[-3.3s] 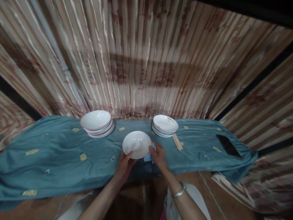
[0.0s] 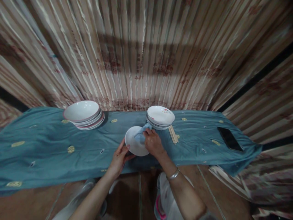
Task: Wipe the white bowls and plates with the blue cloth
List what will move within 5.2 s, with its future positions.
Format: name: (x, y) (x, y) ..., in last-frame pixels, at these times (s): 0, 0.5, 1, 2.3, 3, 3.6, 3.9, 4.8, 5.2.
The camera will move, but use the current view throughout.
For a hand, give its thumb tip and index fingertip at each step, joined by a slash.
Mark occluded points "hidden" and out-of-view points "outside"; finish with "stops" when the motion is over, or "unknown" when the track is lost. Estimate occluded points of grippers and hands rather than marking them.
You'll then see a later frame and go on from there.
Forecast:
light blue wiping cloth: (142, 134) (135, 144) (137, 137) (142, 125) (150, 133) (140, 149) (136, 142) (140, 147) (136, 143)
left hand: (130, 145)/(126, 137) (131, 143)/(130, 136) (135, 143)/(132, 135) (134, 143)/(132, 134) (131, 141)/(129, 134) (133, 141)/(132, 134) stops
right hand: (146, 137)/(142, 136) (138, 150)/(133, 148) (142, 138)/(137, 136) (142, 130)/(139, 127) (152, 140)/(149, 139) (144, 155)/(138, 152) (136, 147)/(132, 144) (142, 153)/(138, 151) (134, 149)/(132, 145)

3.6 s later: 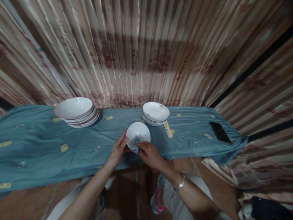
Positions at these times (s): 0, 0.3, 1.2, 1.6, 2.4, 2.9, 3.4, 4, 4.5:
small white bowl with red pattern: (138, 137) (138, 137) (138, 138) (138, 138) (138, 139) (138, 141) (136, 144) (132, 141) (133, 142)
light blue wiping cloth: (136, 144) (132, 138) (136, 143) (132, 138) (140, 127) (144, 131) (138, 130) (138, 134) (129, 132)
left hand: (128, 137)/(127, 130) (128, 138)/(127, 130) (129, 138)/(128, 130) (128, 138)/(127, 131) (130, 144)/(128, 133) (130, 147)/(127, 136) (127, 144)/(130, 143) (124, 144)/(126, 144) (126, 145)/(122, 135)
right hand: (140, 150)/(134, 148) (132, 143)/(128, 140) (138, 148)/(134, 147) (130, 144)/(127, 141) (143, 128)/(141, 125) (147, 133)/(146, 132) (142, 132)/(140, 129) (142, 136)/(141, 133) (131, 136)/(127, 134)

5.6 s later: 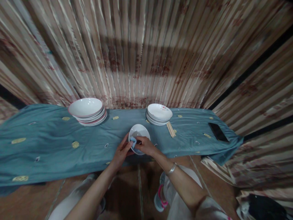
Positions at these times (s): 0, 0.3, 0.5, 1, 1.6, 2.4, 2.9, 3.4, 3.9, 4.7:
light blue wiping cloth: (134, 141) (133, 135) (135, 137) (134, 145) (136, 130) (144, 136) (142, 139) (134, 150) (132, 135) (140, 140)
right hand: (134, 146)/(131, 143) (135, 138)/(132, 134) (139, 138)/(135, 136) (135, 148)/(132, 148) (138, 131)/(133, 125) (150, 138)/(147, 134) (146, 142)/(142, 140) (136, 152)/(134, 147) (132, 136)/(129, 134) (142, 145)/(138, 143)

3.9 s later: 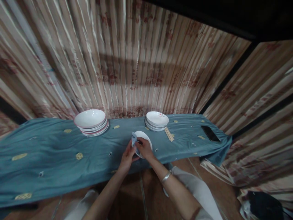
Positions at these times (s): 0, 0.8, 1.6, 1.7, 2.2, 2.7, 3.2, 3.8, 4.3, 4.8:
light blue wiping cloth: (135, 141) (143, 147) (137, 138) (138, 138) (144, 149) (138, 145) (140, 134) (148, 141) (147, 152) (138, 145)
right hand: (135, 142)/(133, 141) (145, 151)/(141, 150) (140, 136)/(138, 135) (142, 137)/(140, 135) (145, 150)/(141, 150) (138, 149)/(136, 150) (141, 133)/(142, 133) (151, 143)/(151, 143) (150, 156)/(148, 158) (140, 150)/(137, 152)

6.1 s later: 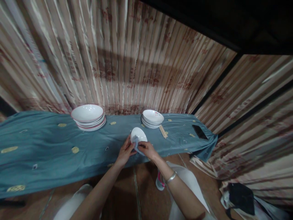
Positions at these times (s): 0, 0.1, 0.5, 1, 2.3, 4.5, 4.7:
small white bowl with red pattern: (139, 140) (139, 139) (139, 141) (139, 140) (139, 138) (130, 139) (131, 140)
light blue wiping cloth: (136, 144) (135, 140) (136, 131) (142, 132) (136, 144) (130, 133) (129, 130)
left hand: (135, 143)/(130, 135) (135, 142)/(130, 135) (136, 144)/(131, 135) (136, 143)/(130, 136) (132, 139)/(130, 134) (122, 133)/(126, 134) (122, 132)/(128, 138)
right hand: (137, 147)/(135, 148) (136, 144)/(133, 145) (137, 131)/(135, 130) (144, 133)/(144, 133) (137, 148)/(133, 143) (127, 142)/(123, 133) (130, 134)/(128, 127)

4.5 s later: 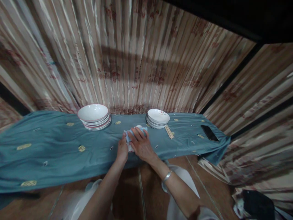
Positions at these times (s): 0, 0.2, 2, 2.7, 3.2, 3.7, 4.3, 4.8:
small white bowl with red pattern: (135, 139) (135, 140) (136, 137) (130, 141) (129, 140) stops
light blue wiping cloth: (135, 133) (133, 130) (141, 123) (125, 131) (135, 126) (138, 132) (130, 146) (123, 144)
left hand: (126, 133)/(131, 134) (126, 132)/(132, 138) (130, 138)/(131, 137) (125, 137)/(125, 138) (122, 137)/(123, 137) (119, 137)/(122, 132) (118, 139)/(123, 134) (122, 138)/(122, 132)
right hand: (131, 142)/(127, 133) (134, 134)/(132, 127) (142, 125)/(140, 124) (128, 136)/(124, 129) (137, 128)/(134, 127) (138, 136)/(137, 131) (130, 155)/(133, 143) (126, 150)/(121, 141)

